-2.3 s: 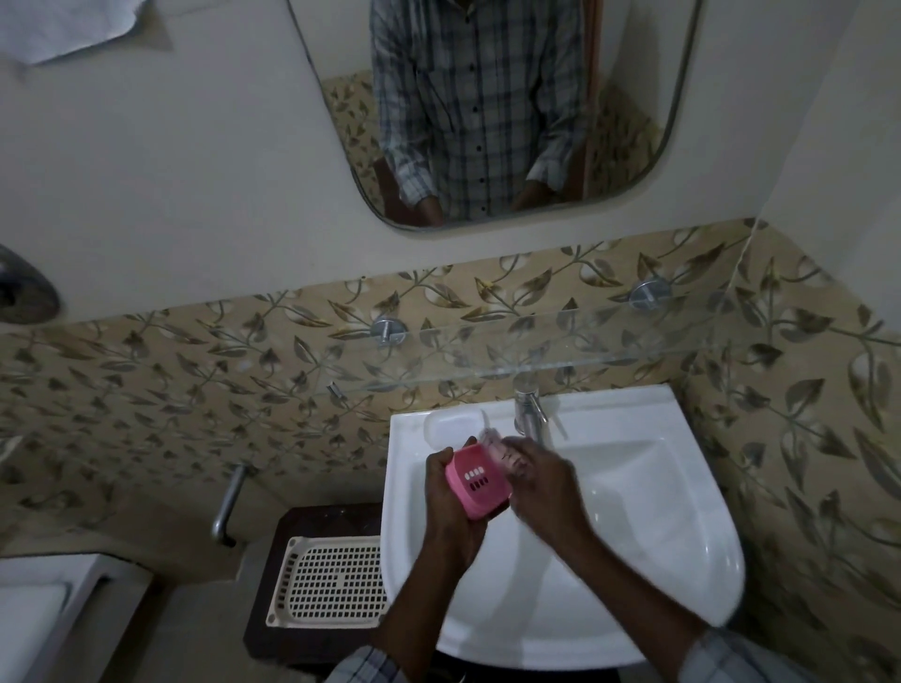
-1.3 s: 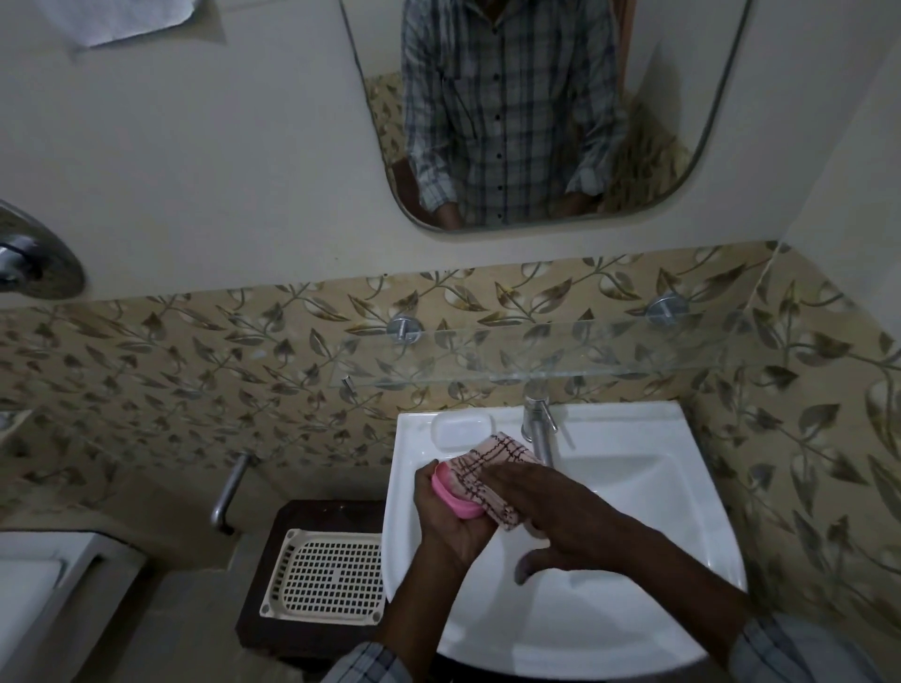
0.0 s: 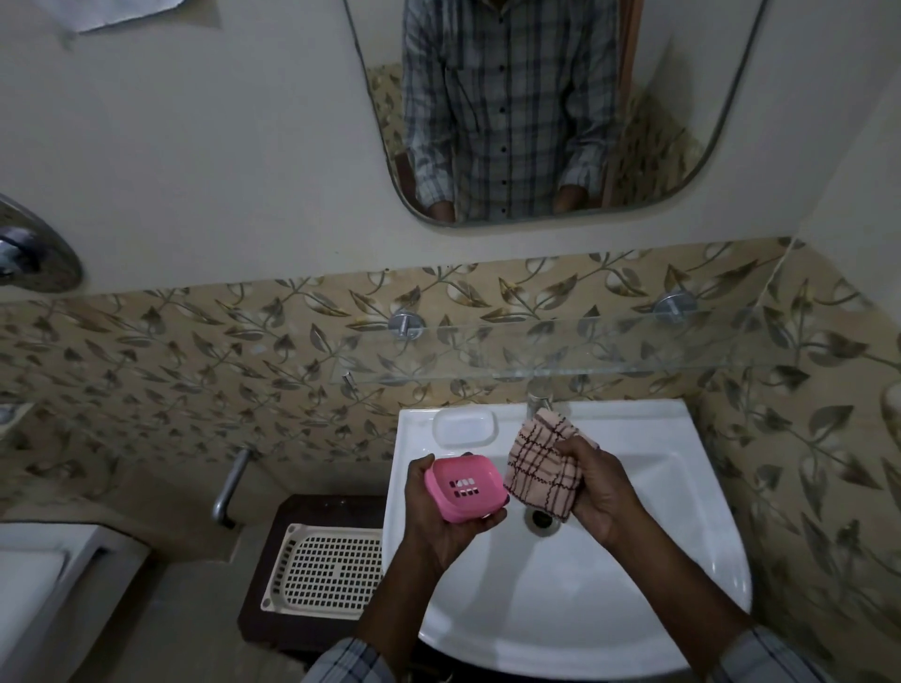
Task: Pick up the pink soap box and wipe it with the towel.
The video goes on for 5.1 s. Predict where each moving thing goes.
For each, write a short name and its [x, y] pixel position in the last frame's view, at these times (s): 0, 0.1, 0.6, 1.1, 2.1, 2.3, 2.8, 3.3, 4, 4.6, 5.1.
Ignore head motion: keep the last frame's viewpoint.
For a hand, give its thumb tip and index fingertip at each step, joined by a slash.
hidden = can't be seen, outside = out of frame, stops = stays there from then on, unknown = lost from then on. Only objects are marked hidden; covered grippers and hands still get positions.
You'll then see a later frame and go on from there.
pink soap box: [466, 487] [472, 490] [477, 499] [472, 500] [464, 482] [465, 472] [471, 483] [464, 447] [486, 427] [487, 483] [455, 473]
checked towel: [545, 463] [539, 458] [533, 460] [489, 477] [490, 474] [483, 456] [496, 483] [500, 465] [524, 458] [511, 482] [554, 435]
left hand: [442, 456]/[483, 462] [449, 460]/[493, 466] [454, 467]/[497, 471] [471, 462]/[515, 460] [455, 442]/[499, 450] [461, 438]/[496, 450] [463, 449]/[498, 466] [443, 424]/[459, 410] [499, 435]/[533, 436] [492, 446]/[519, 463] [442, 451]/[486, 457]
right hand: [552, 454]/[544, 440] [544, 458]/[537, 434] [542, 437]/[541, 429] [503, 491]/[482, 468] [499, 478]/[481, 458] [487, 476]/[468, 449] [491, 506]/[482, 486] [469, 477]/[470, 467] [489, 434]/[490, 442] [484, 477]/[487, 479] [539, 420]/[539, 402]

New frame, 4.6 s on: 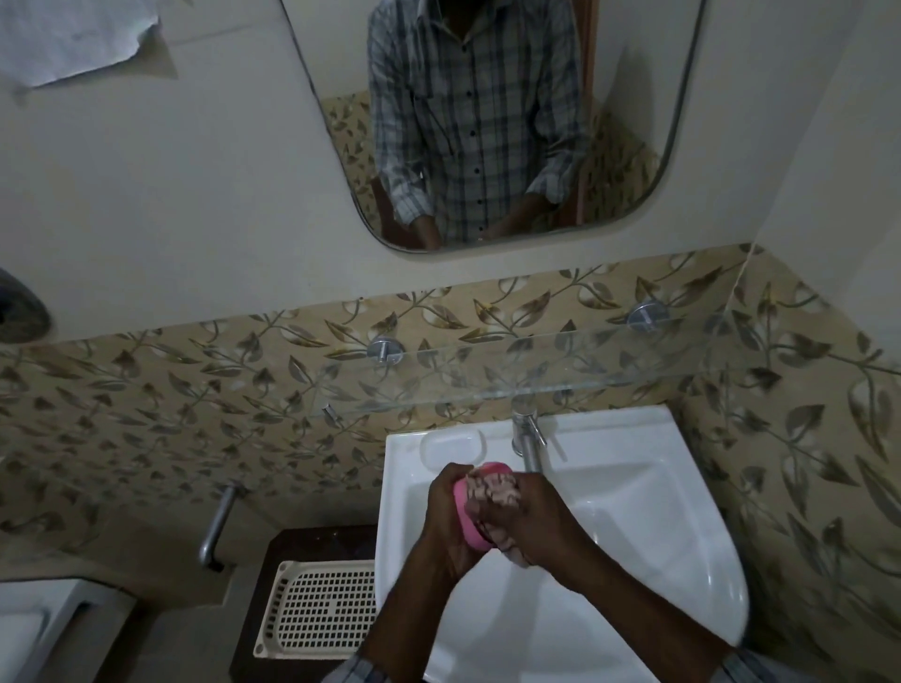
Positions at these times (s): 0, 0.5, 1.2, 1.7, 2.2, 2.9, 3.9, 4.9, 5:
pink soap box: [474, 508] [441, 500] [451, 510] [484, 503] [484, 446] [532, 438] [484, 453] [477, 473] [480, 460]
checked towel: [497, 507] [537, 455] [470, 493] [480, 449] [520, 434] [457, 447] [499, 414] [480, 440] [504, 427]
left hand: [477, 471]/[505, 485] [427, 479]/[473, 481] [458, 478]/[484, 471] [484, 478]/[495, 468] [487, 435]/[484, 428] [477, 459]/[490, 453] [483, 455]/[486, 445] [475, 450]/[490, 448] [479, 444]/[485, 435]
right hand: [470, 503]/[474, 505] [521, 441]/[521, 422] [487, 500]/[458, 491] [501, 451]/[484, 420] [502, 441]/[506, 410] [483, 448]/[468, 418] [496, 437]/[494, 387] [488, 459]/[488, 419] [500, 451]/[496, 411]

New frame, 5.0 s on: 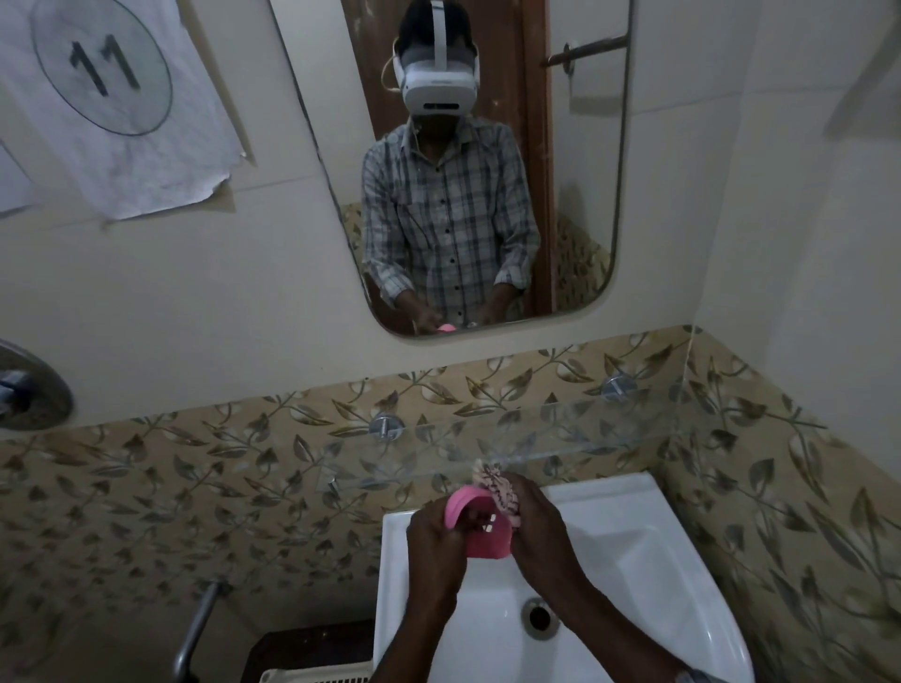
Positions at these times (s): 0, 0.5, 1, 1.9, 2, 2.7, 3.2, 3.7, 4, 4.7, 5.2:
pink soap box: [480, 522] [482, 506] [472, 522] [456, 538] [465, 541] [459, 528] [455, 529] [457, 545] [475, 555] [525, 494] [578, 506]
checked towel: [500, 491] [516, 525] [513, 511] [480, 553] [482, 495] [476, 517] [487, 555] [531, 539] [530, 544] [478, 544] [444, 567]
left hand: [478, 507]/[482, 498] [477, 513]/[465, 500] [473, 525]/[433, 513] [435, 507]/[468, 513] [445, 506]/[474, 511] [440, 498]/[466, 507] [428, 507]/[457, 511] [455, 522]/[482, 523] [469, 529]/[503, 535] [461, 535]/[476, 528] [439, 589]/[409, 560]
right hand: [498, 515]/[491, 477] [514, 510]/[511, 502] [506, 534]/[519, 505] [502, 544]/[470, 517] [502, 510]/[476, 475] [494, 547]/[461, 504] [493, 575]/[474, 533] [530, 527]/[538, 502] [510, 527]/[527, 512] [556, 526]/[558, 496] [602, 506]/[609, 501]

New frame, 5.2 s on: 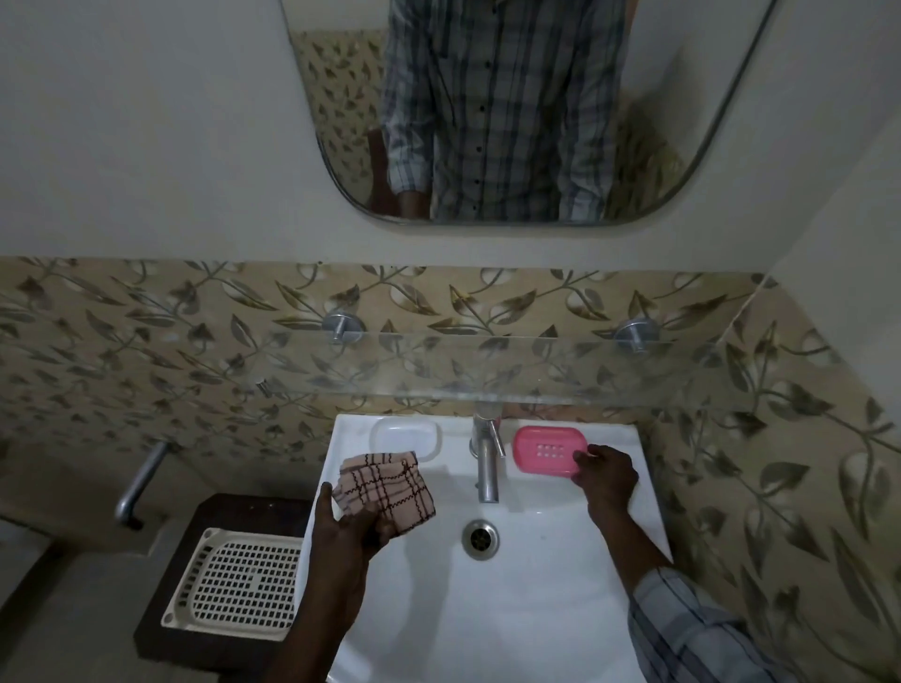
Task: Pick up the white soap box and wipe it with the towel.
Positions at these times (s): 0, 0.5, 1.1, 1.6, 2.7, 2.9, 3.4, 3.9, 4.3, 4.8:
white soap box: [404, 438] [404, 438] [404, 438] [411, 438] [414, 472] [410, 496] [400, 495] [416, 535] [402, 520] [402, 506]
checked towel: [386, 491] [412, 493] [462, 518] [508, 501] [505, 490] [501, 486] [496, 481] [491, 473] [479, 500] [476, 509]
left hand: [374, 515]/[348, 476] [405, 505]/[411, 495] [397, 483]/[381, 469] [400, 465]/[390, 411] [422, 506]/[407, 422] [422, 535]/[421, 454] [408, 484]/[398, 457] [408, 504]/[444, 500] [402, 492]/[440, 494] [418, 478]/[437, 494]
right hand: [574, 455]/[583, 451] [597, 442]/[604, 446] [466, 525]/[461, 483] [511, 513]/[505, 478] [499, 490]/[501, 465] [491, 492]/[495, 457] [495, 476]/[495, 453] [490, 476]/[494, 458] [495, 472]/[475, 486] [483, 473]/[479, 471]

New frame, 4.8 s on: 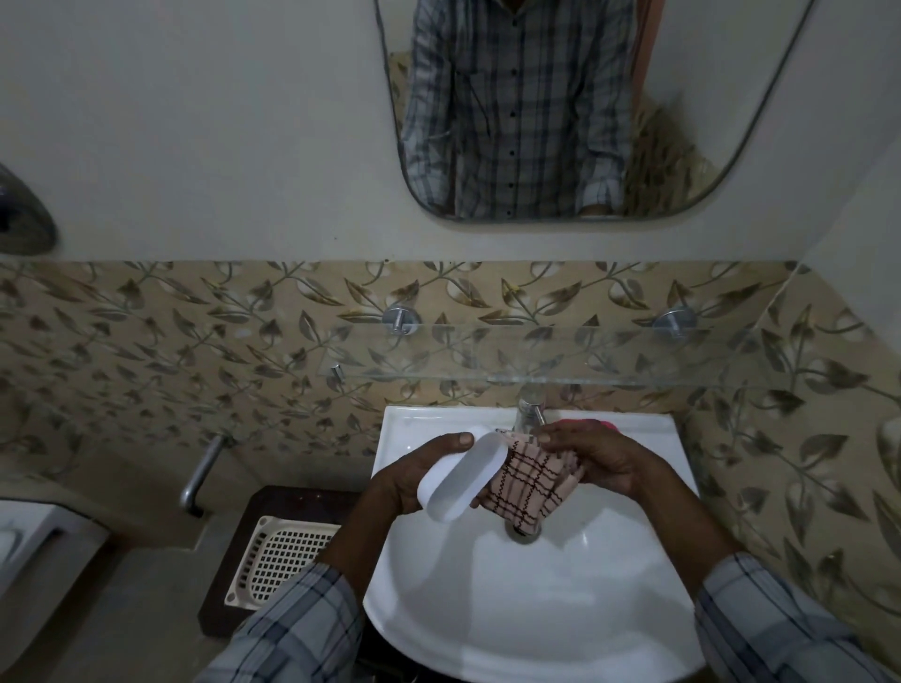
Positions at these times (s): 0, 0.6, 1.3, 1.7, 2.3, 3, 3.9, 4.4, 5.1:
white soap box: [463, 477] [459, 460] [462, 485] [471, 480] [487, 477] [496, 465] [474, 488] [468, 481] [471, 502]
checked towel: [531, 480] [543, 464] [490, 511] [507, 492] [522, 482] [524, 499] [498, 477] [493, 498] [509, 503]
left hand: [482, 448]/[493, 469] [458, 422]/[479, 443] [479, 441]/[502, 475] [489, 431]/[508, 463] [488, 451]/[487, 419] [495, 444]/[517, 455] [468, 462]/[506, 466] [476, 457]/[513, 475] [485, 460]/[503, 485]
right hand: [537, 447]/[532, 447] [538, 472]/[532, 451] [509, 509]/[484, 493] [509, 500]/[489, 484] [500, 467]/[493, 457] [506, 483]/[496, 473] [498, 474]/[518, 429] [523, 513]/[476, 488] [518, 499]/[501, 500]

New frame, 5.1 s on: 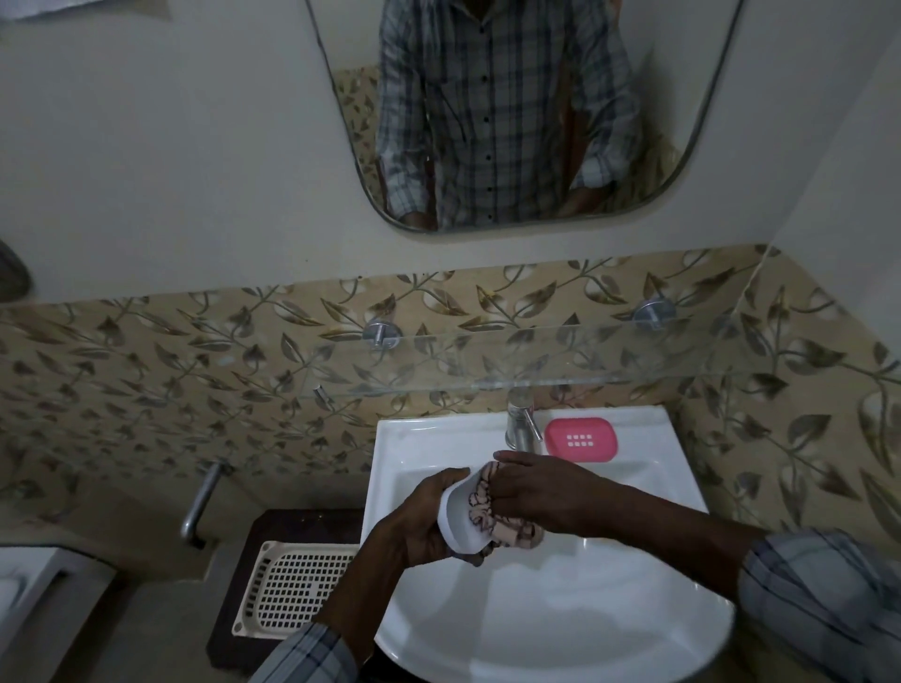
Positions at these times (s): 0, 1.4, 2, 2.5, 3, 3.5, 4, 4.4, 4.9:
white soap box: [465, 513] [480, 478] [509, 474] [481, 480] [479, 467] [499, 439] [488, 448] [469, 458] [464, 474]
checked towel: [503, 510] [519, 466] [555, 427] [492, 449] [519, 457] [539, 436] [525, 449] [508, 462] [510, 479]
left hand: [475, 469]/[496, 493] [496, 468]/[495, 451] [484, 482]/[483, 475] [474, 475]/[482, 477] [474, 448]/[459, 428] [454, 436]/[463, 447] [463, 448]/[448, 446] [464, 475]/[470, 493] [445, 477]/[445, 498]
right hand: [512, 505]/[495, 507] [512, 446]/[500, 443] [549, 458]/[533, 415] [506, 475]/[496, 425] [510, 477]/[517, 435] [527, 440]/[542, 432] [511, 468]/[529, 453] [493, 443]/[491, 445] [514, 452]/[492, 448]

